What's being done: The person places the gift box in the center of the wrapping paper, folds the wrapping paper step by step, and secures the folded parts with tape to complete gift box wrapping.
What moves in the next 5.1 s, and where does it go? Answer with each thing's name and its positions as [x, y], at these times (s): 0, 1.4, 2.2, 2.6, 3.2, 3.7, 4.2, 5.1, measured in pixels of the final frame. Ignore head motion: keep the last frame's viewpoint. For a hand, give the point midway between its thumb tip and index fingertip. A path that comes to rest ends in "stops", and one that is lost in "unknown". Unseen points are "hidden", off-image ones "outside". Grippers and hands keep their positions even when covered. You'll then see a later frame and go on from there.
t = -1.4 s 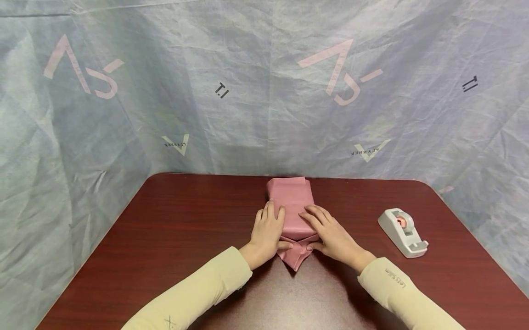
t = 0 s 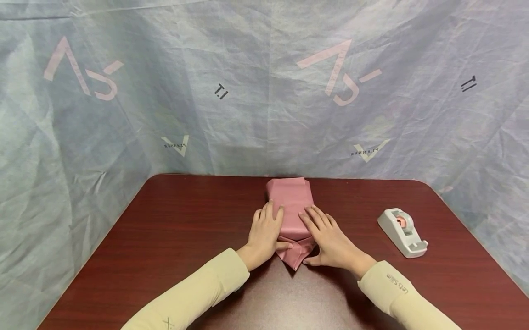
right hand: [304, 238] [298, 245] [299, 257] [300, 252] [302, 246] [302, 240] [301, 233] [299, 229]

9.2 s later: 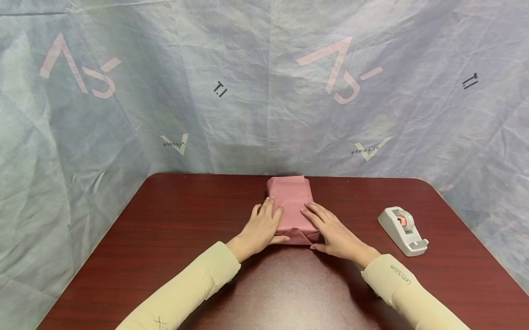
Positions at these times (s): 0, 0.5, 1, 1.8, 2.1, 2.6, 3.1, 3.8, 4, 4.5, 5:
right hand: [308, 229] [309, 227] [309, 227] [303, 226] [303, 225] [301, 224] [302, 224] [300, 222] stops

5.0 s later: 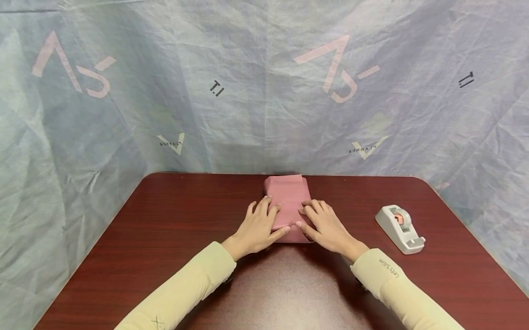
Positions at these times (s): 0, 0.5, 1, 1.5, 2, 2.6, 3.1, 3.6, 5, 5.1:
right hand: [299, 219] [309, 214] [363, 208] [413, 224] [419, 241] stops

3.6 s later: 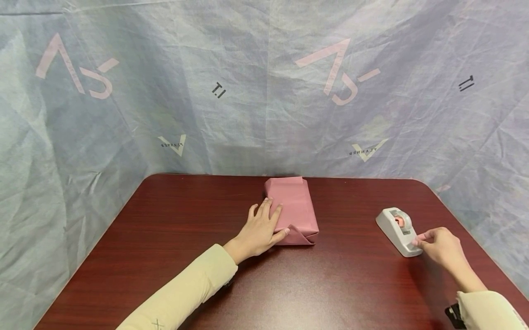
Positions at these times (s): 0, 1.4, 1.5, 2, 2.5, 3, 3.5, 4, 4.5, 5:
piece of clear tape: [413, 238] [416, 236] [416, 236] [417, 239] [417, 242] [419, 245] [422, 247] [422, 246] [423, 247] [424, 240]
right hand: [419, 243] [420, 241] [421, 242] [423, 243] [426, 245] [427, 249] [427, 252] [426, 251] [429, 255] [429, 242]

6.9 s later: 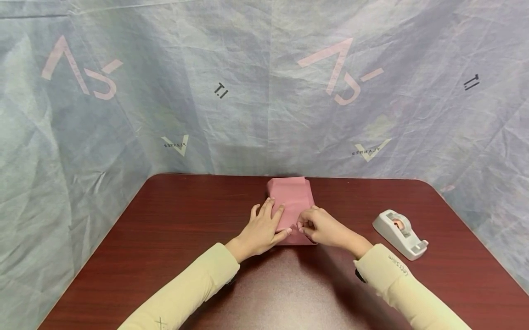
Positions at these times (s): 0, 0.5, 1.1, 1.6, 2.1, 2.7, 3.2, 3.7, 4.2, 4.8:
right hand: [302, 230] [299, 229] [304, 215] [305, 213] [304, 213] [307, 212] [308, 214] [310, 208] [307, 208] [312, 202]

